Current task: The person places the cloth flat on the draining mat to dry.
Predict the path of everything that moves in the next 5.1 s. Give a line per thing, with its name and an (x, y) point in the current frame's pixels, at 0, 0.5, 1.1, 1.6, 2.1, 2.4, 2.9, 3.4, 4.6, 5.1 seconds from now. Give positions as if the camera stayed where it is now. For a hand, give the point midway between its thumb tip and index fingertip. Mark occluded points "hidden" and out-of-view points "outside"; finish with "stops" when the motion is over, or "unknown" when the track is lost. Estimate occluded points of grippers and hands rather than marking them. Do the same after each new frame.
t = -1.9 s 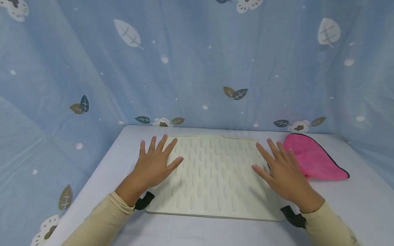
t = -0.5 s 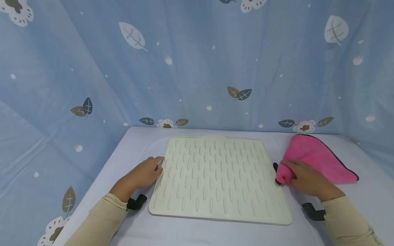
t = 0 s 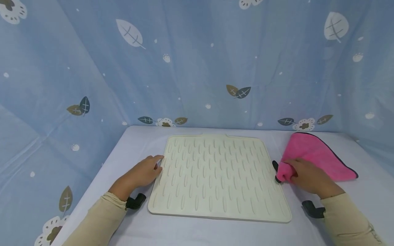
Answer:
pink cloth with black trim: (315, 155) (316, 154) (314, 152) (298, 146) (275, 156) (273, 155) (262, 152) (241, 152) (239, 162) (230, 166)
left hand: (160, 164) (160, 163) (159, 165) (159, 164) (159, 164) (160, 164) (159, 165) (159, 165) (159, 165) (180, 161)
right hand: (289, 173) (293, 172) (291, 165) (289, 158) (282, 157) (280, 156) (267, 151) (245, 150) (217, 183) (239, 180)

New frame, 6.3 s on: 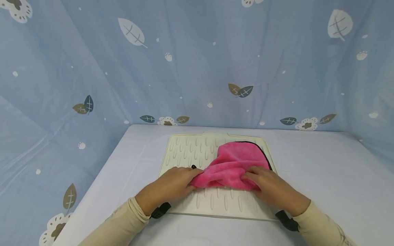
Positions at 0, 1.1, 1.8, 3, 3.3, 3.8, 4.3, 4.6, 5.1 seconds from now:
pink cloth with black trim: (234, 165) (233, 165) (228, 165) (224, 161) (221, 163) stops
left hand: (199, 183) (197, 164) (195, 159) (187, 143) (175, 137) (178, 149) (177, 153) stops
right hand: (245, 187) (246, 187) (246, 183) (246, 184) (252, 171) (249, 180) (254, 184) (256, 183) (258, 183)

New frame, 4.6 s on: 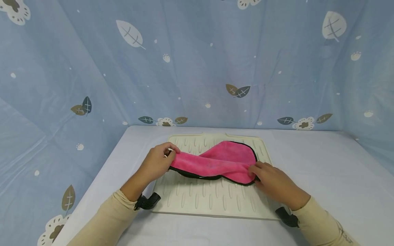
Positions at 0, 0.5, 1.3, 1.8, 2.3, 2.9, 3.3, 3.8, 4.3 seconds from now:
pink cloth with black trim: (220, 163) (219, 164) (218, 165) (217, 173) (216, 175) stops
left hand: (175, 154) (174, 154) (171, 155) (165, 165) (165, 178) (168, 182) (165, 185) (177, 168) (184, 161)
right hand: (254, 182) (255, 182) (255, 180) (251, 197) (253, 200) (245, 208) stops

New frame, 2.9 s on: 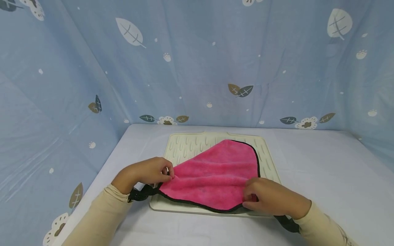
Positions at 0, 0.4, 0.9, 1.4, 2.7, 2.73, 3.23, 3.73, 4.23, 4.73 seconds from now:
left hand: (169, 182) (166, 185) (179, 168) (185, 161) (190, 173) (190, 173) (191, 178) (193, 177) (193, 169) (190, 163)

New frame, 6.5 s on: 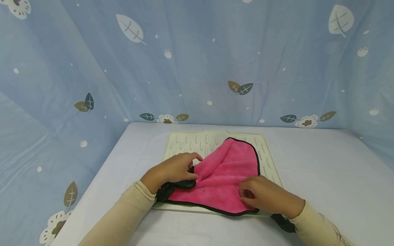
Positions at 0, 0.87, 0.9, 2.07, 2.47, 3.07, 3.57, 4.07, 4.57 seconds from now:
pink cloth with black trim: (222, 177) (222, 177) (222, 177) (223, 178) (224, 178) (222, 177) (219, 175) (216, 173) (214, 172)
left hand: (199, 171) (201, 168) (201, 168) (202, 168) (206, 169) (204, 165) (196, 155) (189, 150) (186, 146)

